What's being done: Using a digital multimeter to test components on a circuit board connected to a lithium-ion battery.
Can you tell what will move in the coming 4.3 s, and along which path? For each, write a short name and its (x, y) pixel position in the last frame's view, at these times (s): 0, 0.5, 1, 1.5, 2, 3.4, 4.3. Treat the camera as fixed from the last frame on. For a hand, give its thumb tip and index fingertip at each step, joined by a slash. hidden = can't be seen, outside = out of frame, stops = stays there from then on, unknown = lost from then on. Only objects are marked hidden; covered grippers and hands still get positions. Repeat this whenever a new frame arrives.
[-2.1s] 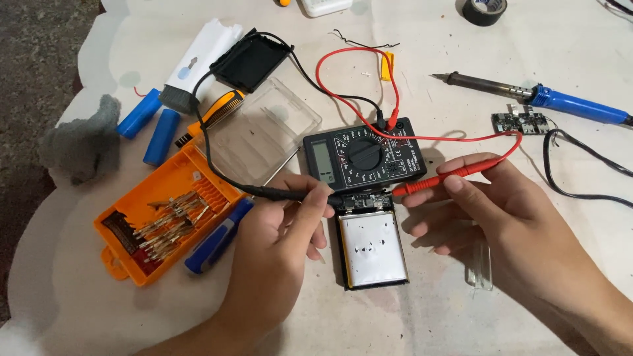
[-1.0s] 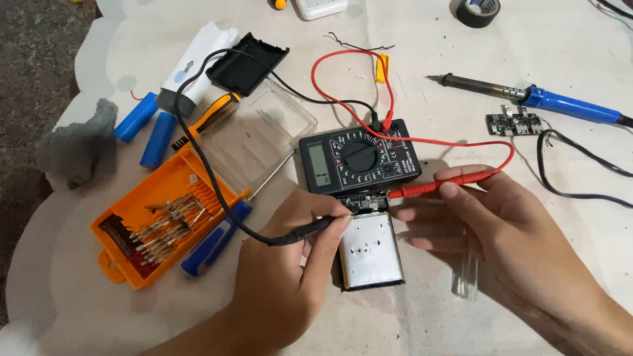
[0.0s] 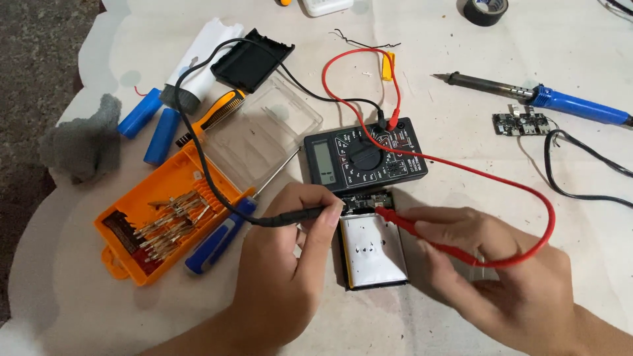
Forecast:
black multimeter probe: (305, 215) (278, 197) (277, 194) (281, 194) stops
red multimeter probe: (420, 233) (405, 252) (446, 174) (436, 179) (433, 181) (428, 187) (427, 187)
left hand: (330, 211)/(339, 212) (305, 191)/(313, 196) (298, 185)/(309, 190) (302, 186)/(314, 193) (303, 185)/(315, 192) (304, 186)/(312, 198) (307, 190)/(314, 197)
right hand: (421, 259)/(419, 235) (409, 284)/(398, 254) (454, 174)/(440, 169) (441, 178)/(423, 175) (437, 184)/(423, 178) (436, 183)/(432, 188) (434, 185)/(430, 187)

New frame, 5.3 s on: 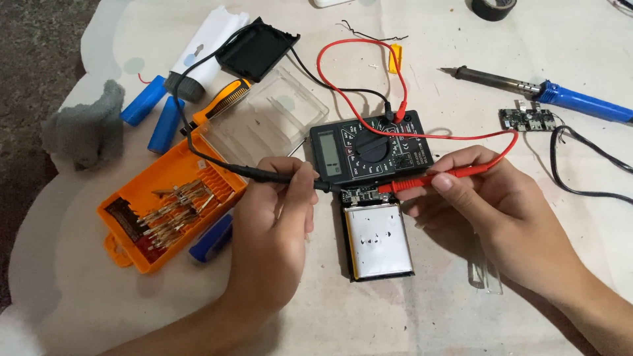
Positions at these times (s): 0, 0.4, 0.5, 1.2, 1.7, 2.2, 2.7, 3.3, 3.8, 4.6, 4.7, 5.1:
left hand: (306, 171)/(315, 187) (306, 172)/(316, 188) (306, 173)/(315, 189) (305, 171)/(311, 178) (304, 171)/(311, 180) (305, 170)/(311, 178) (303, 170)/(309, 177) stops

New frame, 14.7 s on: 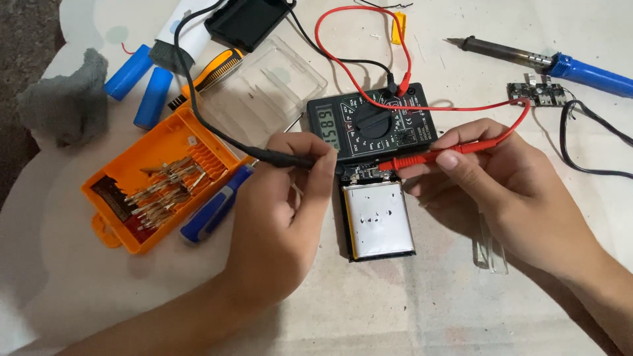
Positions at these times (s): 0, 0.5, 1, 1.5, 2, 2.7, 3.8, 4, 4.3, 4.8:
black multimeter probe: (297, 161) (300, 163) (304, 163) (302, 163) (302, 162) (298, 159) (298, 160) (297, 160) (305, 167) (313, 172)
left hand: (328, 161)/(332, 162) (331, 163)/(336, 162) (335, 165)/(341, 165) (334, 164)/(339, 166) (334, 165)/(338, 164) (331, 162)/(334, 161) (331, 161)/(334, 162) (330, 162)/(334, 162) (338, 170)/(343, 170) (341, 173)/(349, 173)

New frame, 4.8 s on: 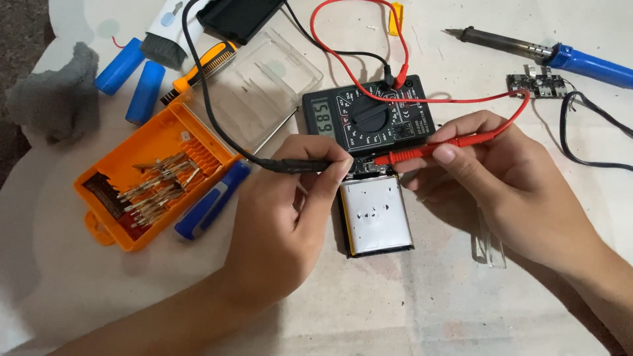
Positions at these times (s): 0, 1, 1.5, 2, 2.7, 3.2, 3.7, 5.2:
black multimeter probe: (310, 166) (294, 155) (294, 155) (306, 162) (305, 162) (311, 163) (320, 182) (347, 220)
left hand: (338, 167)/(346, 168) (329, 160)/(333, 158) (329, 158)/(332, 158) (338, 165)/(344, 164) (338, 165)/(344, 163) (342, 168)/(348, 166) (356, 178)/(365, 174) (375, 197)/(388, 190)

